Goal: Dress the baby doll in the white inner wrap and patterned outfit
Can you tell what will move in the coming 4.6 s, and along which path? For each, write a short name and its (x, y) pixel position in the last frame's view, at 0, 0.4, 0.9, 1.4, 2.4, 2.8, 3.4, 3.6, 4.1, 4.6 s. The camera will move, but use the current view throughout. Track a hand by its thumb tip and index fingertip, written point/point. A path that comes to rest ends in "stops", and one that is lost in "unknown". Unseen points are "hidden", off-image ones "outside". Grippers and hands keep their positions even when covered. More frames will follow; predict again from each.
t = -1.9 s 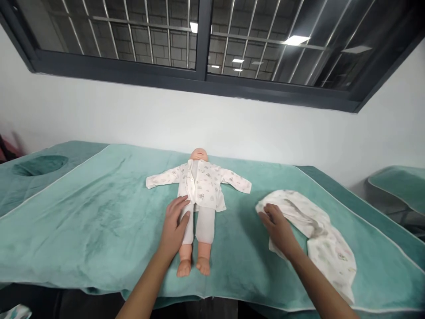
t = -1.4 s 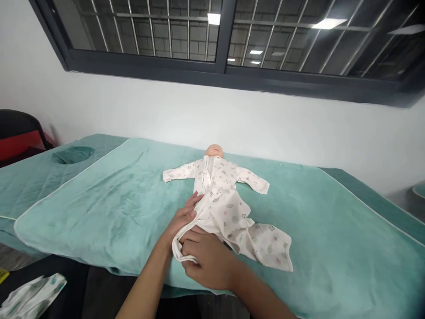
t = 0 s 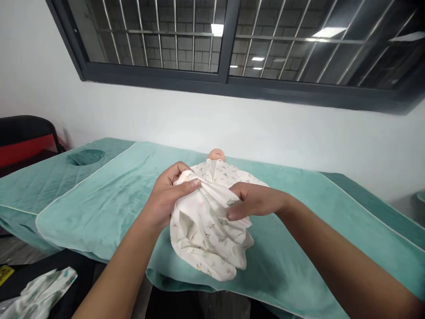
white patterned baby pants: (209, 223) (212, 217) (217, 213) (216, 215) (201, 267) (217, 270) (219, 254) (214, 256) (220, 239) (219, 233)
baby doll: (216, 166) (216, 166) (216, 166) (216, 166) (216, 166) (216, 166) (216, 166) (231, 192) (228, 188) (225, 187)
left hand: (200, 181)/(191, 184) (204, 170)/(206, 170) (213, 195)/(217, 184) (207, 200)/(213, 187) (210, 240)/(214, 237) (229, 244)/(230, 243) (233, 239)/(234, 227) (226, 228)/(227, 225) (235, 211)/(235, 212) (209, 208)/(217, 202)
right hand: (225, 210)/(225, 213) (220, 190)/(219, 201) (232, 171)/(219, 175) (226, 178)/(209, 178) (223, 256)/(209, 243) (234, 251)/(226, 243) (241, 231)/(233, 221) (240, 233)/(235, 221) (247, 209)/(245, 206) (249, 213)/(247, 206)

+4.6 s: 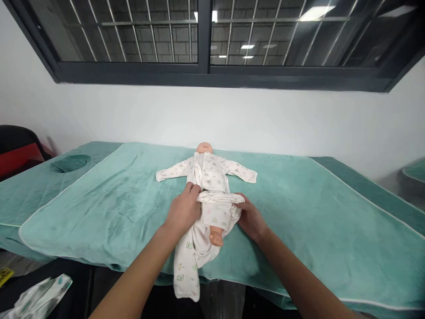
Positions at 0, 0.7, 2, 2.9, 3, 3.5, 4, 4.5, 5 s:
white patterned baby pants: (205, 226) (204, 222) (199, 217) (197, 220) (195, 222) (198, 223) (196, 220) (195, 237) (192, 252)
left hand: (194, 202)/(202, 196) (217, 197)/(211, 192) (202, 186)/(204, 185) (200, 190)/(203, 187) (197, 188)/(201, 187) (193, 186)/(200, 185) (191, 192)/(196, 189) (185, 223)/(184, 218) (178, 252)/(178, 248)
right hand: (235, 203)/(233, 197) (220, 194)/(218, 191) (209, 183)/(219, 188) (196, 208)/(191, 201) (197, 219)/(191, 208) (194, 218)/(186, 205) (195, 205)/(189, 203) (196, 215)/(193, 219) (194, 229)/(190, 225)

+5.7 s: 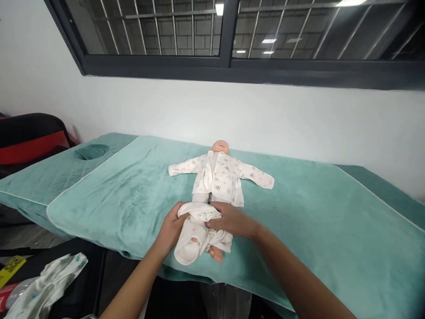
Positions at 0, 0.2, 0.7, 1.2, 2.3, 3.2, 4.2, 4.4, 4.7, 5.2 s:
white patterned baby pants: (201, 230) (202, 226) (204, 221) (205, 214) (208, 220) (206, 228) (214, 205) (215, 206) (214, 203) (217, 202)
left hand: (190, 212)/(193, 210) (190, 206)/(193, 206) (192, 203)/(193, 203) (194, 193)/(191, 193) (172, 183)/(171, 183) (190, 205)/(191, 207) (200, 171)/(198, 174) (202, 172)/(200, 175) (203, 162)/(200, 164) (206, 170)/(205, 174)
right hand: (206, 225)/(205, 218) (206, 225)/(203, 213) (208, 215)/(207, 209) unknown

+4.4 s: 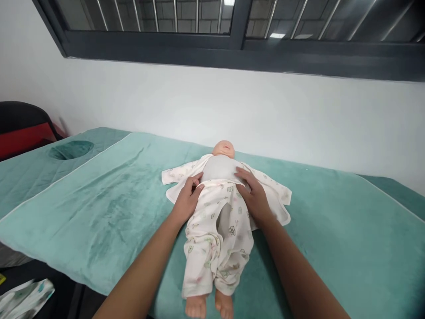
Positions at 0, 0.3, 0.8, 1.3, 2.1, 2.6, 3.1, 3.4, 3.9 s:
white patterned baby pants: (217, 230) (216, 225) (221, 223) (220, 226) (219, 224) (219, 225) (219, 216) (218, 216) (216, 220)
left hand: (202, 185)/(198, 189) (203, 170)/(200, 174) (207, 183)/(205, 187) (201, 196)/(205, 188) (203, 180)/(200, 177) (204, 166)/(205, 171) (207, 165)/(205, 169) (205, 161)/(203, 167) (198, 165)/(203, 160)
right hand: (238, 186)/(235, 178) (238, 173)/(236, 173) (243, 183)/(250, 192) (246, 193)/(248, 192) (245, 189)/(246, 183) (242, 174)/(238, 175) (238, 168)/(237, 172) (236, 166)/(234, 169) (240, 169)/(239, 164)

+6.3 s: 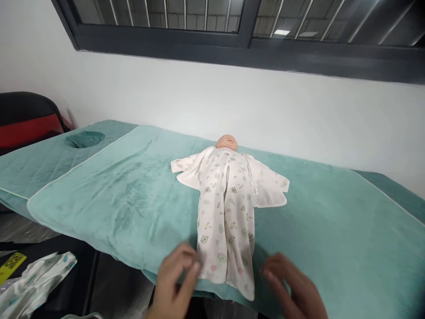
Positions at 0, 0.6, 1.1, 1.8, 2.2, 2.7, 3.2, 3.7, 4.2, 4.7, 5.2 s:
white patterned baby pants: (226, 217) (229, 209) (238, 211) (236, 214) (237, 221) (235, 221) (235, 221) (235, 221) (230, 223) (225, 223) (225, 223)
white patterned baby shirt: (258, 179) (258, 179) (258, 179) (258, 179) (258, 179) (260, 179) (260, 173) (241, 176) (241, 176) (241, 176) (236, 176)
left hand: (195, 258)/(200, 268) (208, 186)/(209, 187) (221, 198)/(220, 192) (210, 198)/(211, 200) (206, 207)/(209, 211) (190, 181)/(185, 180) (195, 166)/(194, 166) (213, 203)/(214, 191) (222, 273)/(213, 243) (202, 252)/(203, 239) (177, 169)/(176, 162)
right hand: (262, 270)/(258, 271) (232, 198)/(231, 185) unknown

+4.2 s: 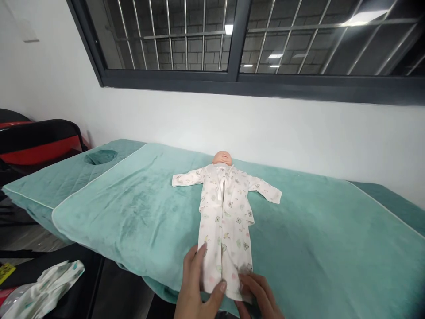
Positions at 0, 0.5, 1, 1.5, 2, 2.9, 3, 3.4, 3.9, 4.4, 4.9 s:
white patterned baby shirt: (230, 189) (230, 189) (230, 188) (229, 189) (229, 184) (226, 180) stops
left hand: (213, 276)/(206, 248) (195, 254)/(197, 244) (177, 182)/(177, 175) (169, 180)/(170, 172) (209, 169)/(208, 170) (224, 162)/(225, 165) (223, 161)/(223, 164) (225, 160)/(225, 162) (227, 159)/(224, 163) (223, 162)/(222, 159) (221, 168)/(227, 163)
right hand: (242, 298)/(241, 279) (263, 254)/(261, 253) (271, 187)/(274, 184) (280, 181)/(282, 178) (230, 168)/(235, 173) (229, 165)/(228, 167) (230, 163)/(229, 165) (227, 160)/(227, 159) (225, 164)/(225, 161) stops

